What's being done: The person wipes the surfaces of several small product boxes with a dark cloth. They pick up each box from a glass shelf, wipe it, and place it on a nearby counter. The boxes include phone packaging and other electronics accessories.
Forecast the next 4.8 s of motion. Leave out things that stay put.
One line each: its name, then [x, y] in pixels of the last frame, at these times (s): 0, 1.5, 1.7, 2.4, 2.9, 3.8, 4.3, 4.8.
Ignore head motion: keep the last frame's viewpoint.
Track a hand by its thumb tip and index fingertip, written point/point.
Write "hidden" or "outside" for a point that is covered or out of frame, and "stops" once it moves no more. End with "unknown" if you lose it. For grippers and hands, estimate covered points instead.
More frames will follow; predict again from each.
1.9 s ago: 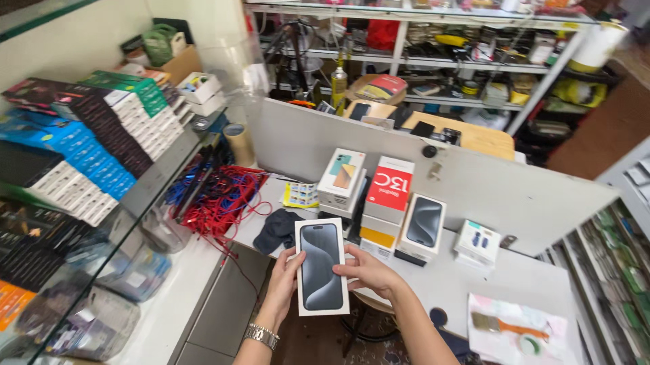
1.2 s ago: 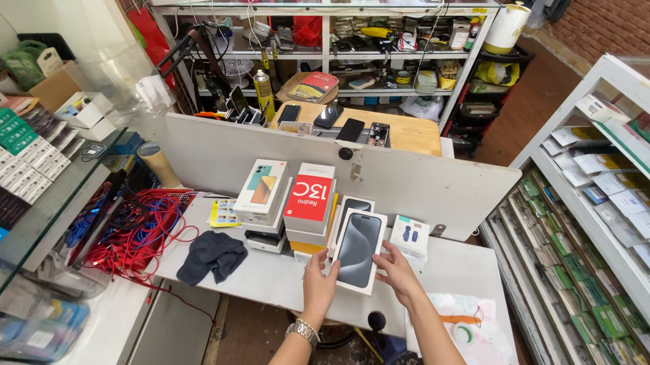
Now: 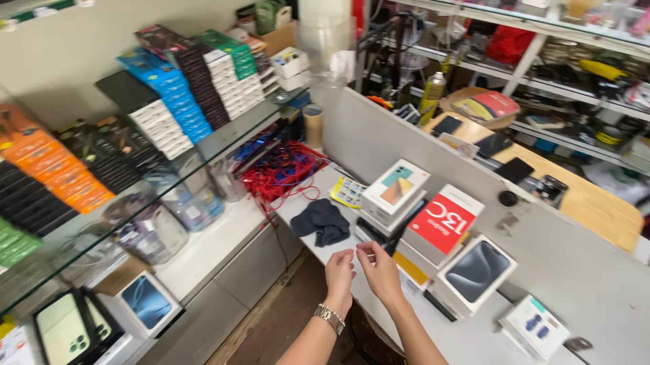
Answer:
dark gray cloth: [321, 221] [212, 259] [191, 276] [172, 276] [134, 272] [77, 306] [110, 299] [130, 305]
white iPhone box with blue phone picture: [148, 302] [148, 302] [146, 307] [146, 285] [134, 310] [73, 328] [75, 317] [68, 322]
left hand: [350, 254]/[353, 252] [183, 286]/[182, 291] [163, 320]/[172, 324] [151, 304]/[159, 306] [103, 311]/[116, 301] [88, 325]/[62, 319] [84, 321]/[62, 310] [59, 298]/[47, 299]
right hand: [359, 252]/[360, 250] [217, 245]/[223, 246] [192, 265]/[202, 262] [159, 285]/[176, 270] [144, 304]/[149, 287] [62, 298]/[76, 279] [88, 268]/[97, 263] [104, 255]/[94, 272]

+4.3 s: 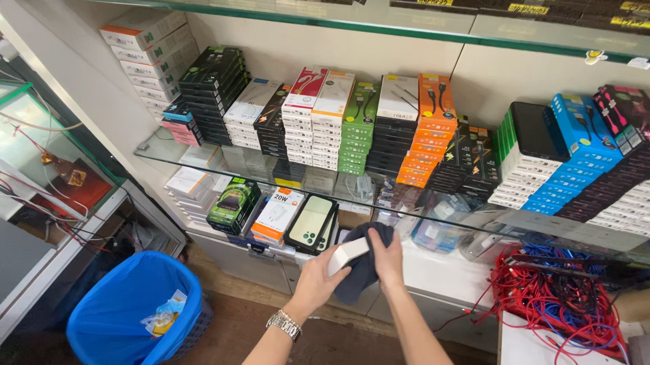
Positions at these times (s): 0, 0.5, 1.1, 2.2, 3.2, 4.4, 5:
dark gray cloth: [363, 262] [365, 276] [374, 242] [353, 256] [376, 264] [361, 244] [374, 258]
white iPhone box with blue phone picture: [347, 259] [348, 265] [339, 244] [344, 277] [345, 281] [343, 266] [345, 279]
left hand: [349, 268]/[346, 245] [361, 250]/[353, 237] [345, 249]/[337, 229] [344, 255]/[342, 248] [339, 285]/[334, 262] [353, 272]/[354, 244] [349, 273]/[343, 249]
right hand: [373, 228]/[376, 225] [385, 227]/[369, 228] [375, 235]/[367, 231] [353, 246]/[355, 238] [379, 235]/[381, 235] [366, 230]/[366, 224] [385, 221]/[376, 221]

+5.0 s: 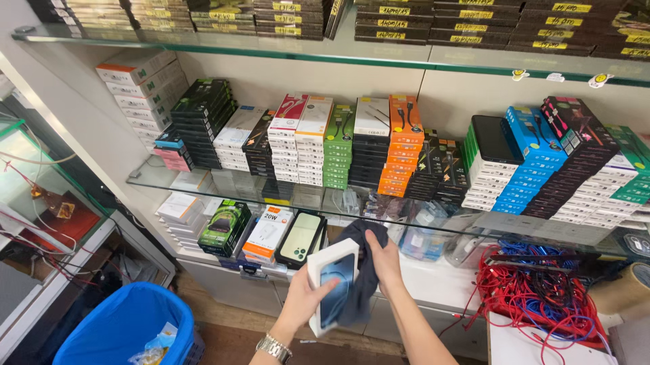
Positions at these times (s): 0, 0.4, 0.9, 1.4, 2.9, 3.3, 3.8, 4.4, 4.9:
dark gray cloth: [363, 269] [350, 282] [352, 255] [337, 269] hidden [365, 270] stops
white iPhone box with blue phone picture: [334, 285] [320, 278] [316, 264] [321, 268] [373, 273] [419, 310] outside outside outside
left hand: [337, 279]/[331, 258] [310, 242]/[309, 235] [295, 247]/[304, 247] [294, 234]/[310, 236] [354, 254]/[359, 256] [396, 296]/[404, 294] outside outside outside
right hand: [368, 230]/[361, 231] [336, 253]/[333, 250] [345, 260]/[352, 249] [321, 286]/[331, 266] [387, 264]/[385, 260] [438, 313]/[438, 310] outside outside outside

